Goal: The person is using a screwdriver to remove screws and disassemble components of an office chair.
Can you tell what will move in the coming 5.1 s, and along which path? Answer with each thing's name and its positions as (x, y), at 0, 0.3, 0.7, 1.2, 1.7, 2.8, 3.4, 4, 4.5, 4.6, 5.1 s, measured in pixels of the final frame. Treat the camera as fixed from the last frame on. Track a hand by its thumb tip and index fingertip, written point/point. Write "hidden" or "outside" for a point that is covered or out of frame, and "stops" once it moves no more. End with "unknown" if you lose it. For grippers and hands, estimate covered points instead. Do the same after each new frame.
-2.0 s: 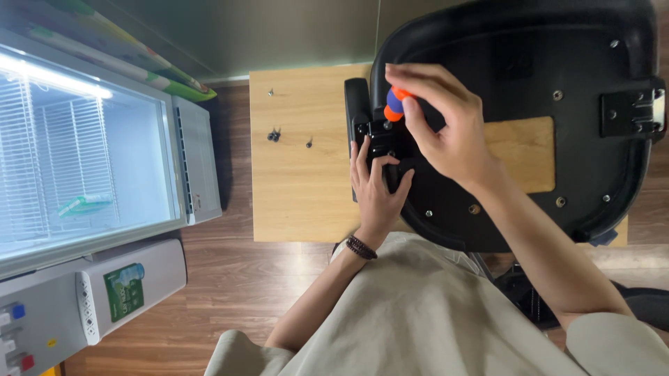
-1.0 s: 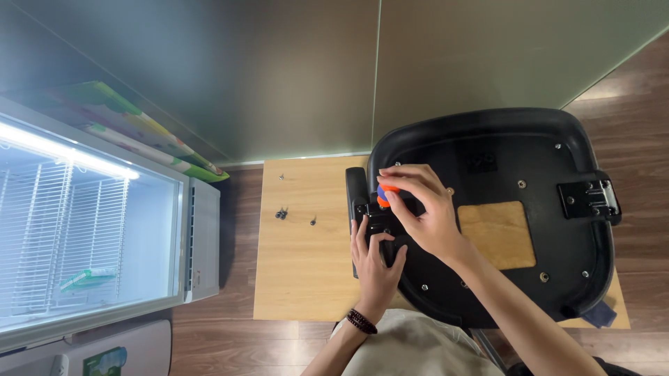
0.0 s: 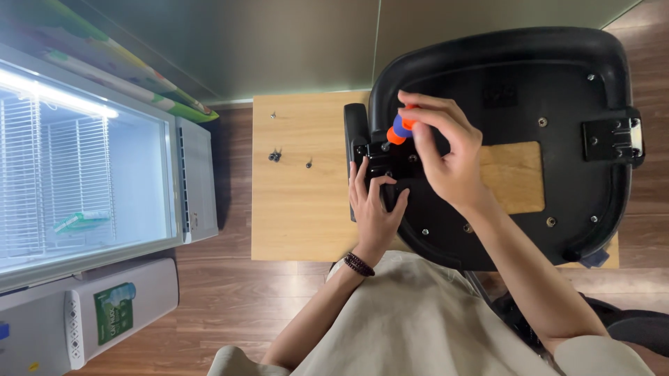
orange and blue screwdriver: (400, 127) (396, 130) (399, 128) (398, 130) (400, 132) (394, 130) (399, 138) (394, 134) (386, 137) (387, 134) (394, 135)
small dark screw: (385, 147) (382, 148) (384, 149) (383, 152) (383, 157) (385, 170) (384, 171) (385, 175) (388, 176) stops
left hand: (406, 190)/(392, 182) (407, 191)/(392, 183) (407, 192)/(392, 184) (407, 192)/(392, 184) (406, 193)/(392, 183) (406, 194)/(393, 185) (409, 195)/(388, 175) (409, 196)/(391, 174) (408, 194)/(392, 175) (409, 194)/(392, 175) (403, 187)/(385, 166)
right hand: (411, 121)/(402, 112) (398, 130)/(400, 116) (399, 130)/(407, 109) (396, 131)/(406, 108) (399, 128)/(405, 107) (400, 124)/(395, 102) (395, 128)/(395, 106) (397, 126)/(397, 102) (382, 129)/(383, 110) stops

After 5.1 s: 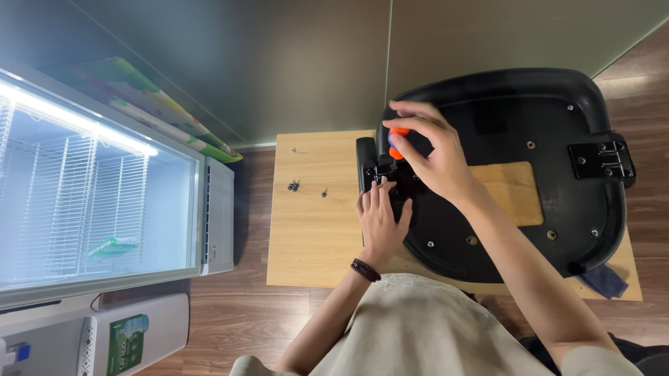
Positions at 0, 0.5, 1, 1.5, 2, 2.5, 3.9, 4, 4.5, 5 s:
orange and blue screwdriver: (397, 145) (399, 141) (393, 151) (437, 159) (433, 166) (432, 168) (436, 152) (433, 155) (423, 160) (424, 159)
small dark screw: (394, 169) (397, 172) (354, 188) (331, 197) (318, 202) stops
left hand: (408, 200)/(391, 181) (396, 174)/(388, 163) (395, 169)/(386, 169) (388, 166)/(382, 165) (321, 191)/(321, 188) (323, 203)/(321, 201) (383, 175)/(382, 170) stops
right hand: (391, 139)/(388, 123) (392, 141)/(390, 116) (394, 153)/(383, 129) (457, 132)/(455, 115) (449, 141)/(447, 123) (446, 143)/(444, 125) (454, 138)/(466, 117) (449, 140)/(460, 119) (429, 151)/(437, 130) (431, 149)/(439, 129)

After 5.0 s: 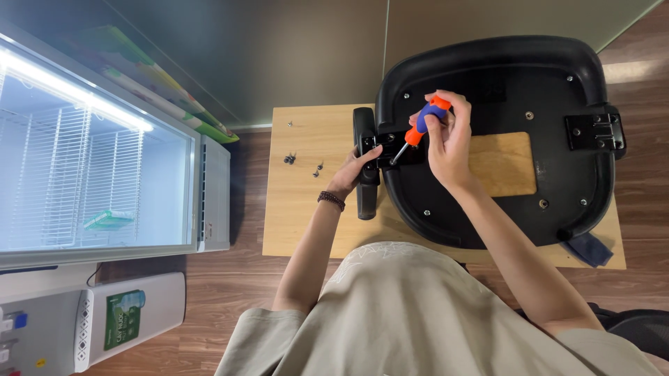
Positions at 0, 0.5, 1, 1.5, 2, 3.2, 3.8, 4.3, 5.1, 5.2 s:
orange and blue screwdriver: (421, 125) (401, 135) (399, 137) (389, 145) (393, 141) (389, 141) (397, 140) stops
right hand: (428, 115)/(436, 94) (389, 140)/(400, 114) (394, 134)/(397, 115) (396, 143)/(383, 133) (393, 142)/(387, 122) (391, 138)/(386, 119) (383, 151)/(391, 129) (391, 141)/(386, 110) (385, 146)/(392, 128) (384, 144)/(394, 122)

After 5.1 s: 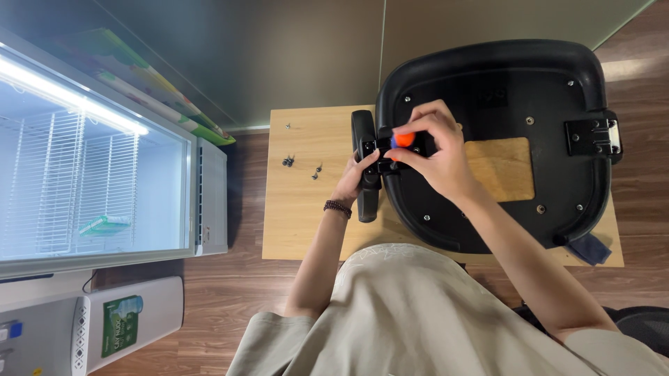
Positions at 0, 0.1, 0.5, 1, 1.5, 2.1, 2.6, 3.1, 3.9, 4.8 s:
right hand: (392, 150)/(399, 131) (391, 148)/(401, 125) (385, 152)/(390, 132) (382, 161)/(391, 143) (393, 147)/(400, 130) (394, 143)/(400, 123) (401, 140)/(397, 126) (403, 137)/(399, 113) (402, 138)/(399, 121) (400, 149)/(402, 130)

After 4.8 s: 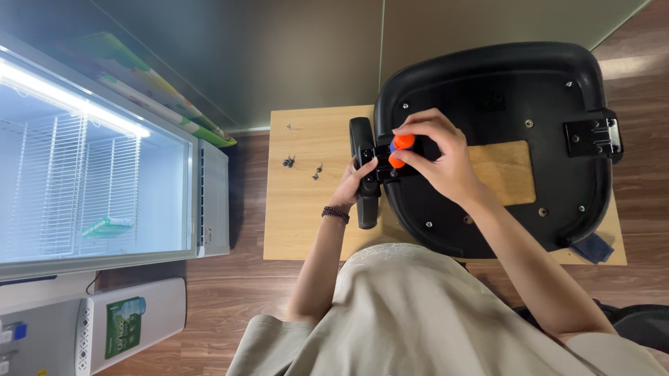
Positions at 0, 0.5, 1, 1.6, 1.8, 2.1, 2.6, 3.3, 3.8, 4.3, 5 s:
right hand: (396, 153)/(397, 134) (402, 149)/(403, 126) (407, 149)/(408, 130) (406, 144)/(405, 126) (399, 148)/(407, 133) (402, 148)/(396, 134) (396, 153)/(398, 133) (403, 143)/(401, 128) (416, 133)/(410, 121) (403, 149)/(400, 132) (405, 148)/(401, 131)

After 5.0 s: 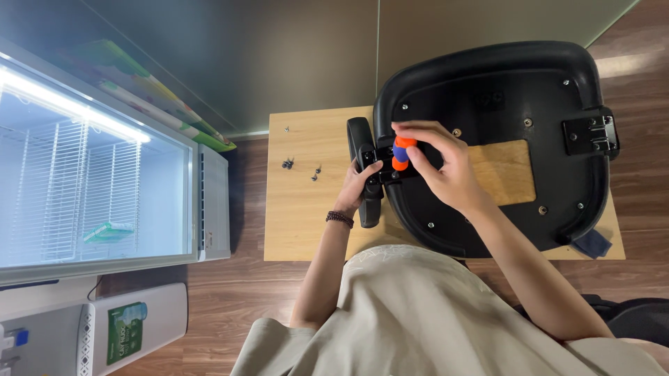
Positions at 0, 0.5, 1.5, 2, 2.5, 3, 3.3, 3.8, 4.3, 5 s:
orange and blue screwdriver: (401, 154) (407, 152) (408, 149) (400, 151) (406, 149) (408, 152) (409, 153) (407, 125) (337, 128) (324, 147)
small dark screw: (395, 175) (394, 175) (401, 174) (399, 174) (402, 175) (401, 179) (400, 181) (379, 173) (323, 172) (327, 179)
left hand: (380, 163)/(376, 154) (378, 162)/(376, 155) (381, 165)/(378, 157) (379, 164)/(378, 157) (381, 166)/(378, 159) (382, 169)/(379, 163) (381, 170)/(377, 163) (381, 170)/(375, 161) (380, 172)/(375, 165) (382, 176)/(377, 163)
right hand: (404, 150)/(399, 133) (404, 153)/(404, 132) (409, 146)/(408, 127) (399, 158)/(398, 134) (406, 154)/(406, 129) (412, 152)/(406, 133) (414, 151)/(409, 131) (417, 117)/(420, 88) (340, 114)/(339, 92) (321, 134)/(318, 121)

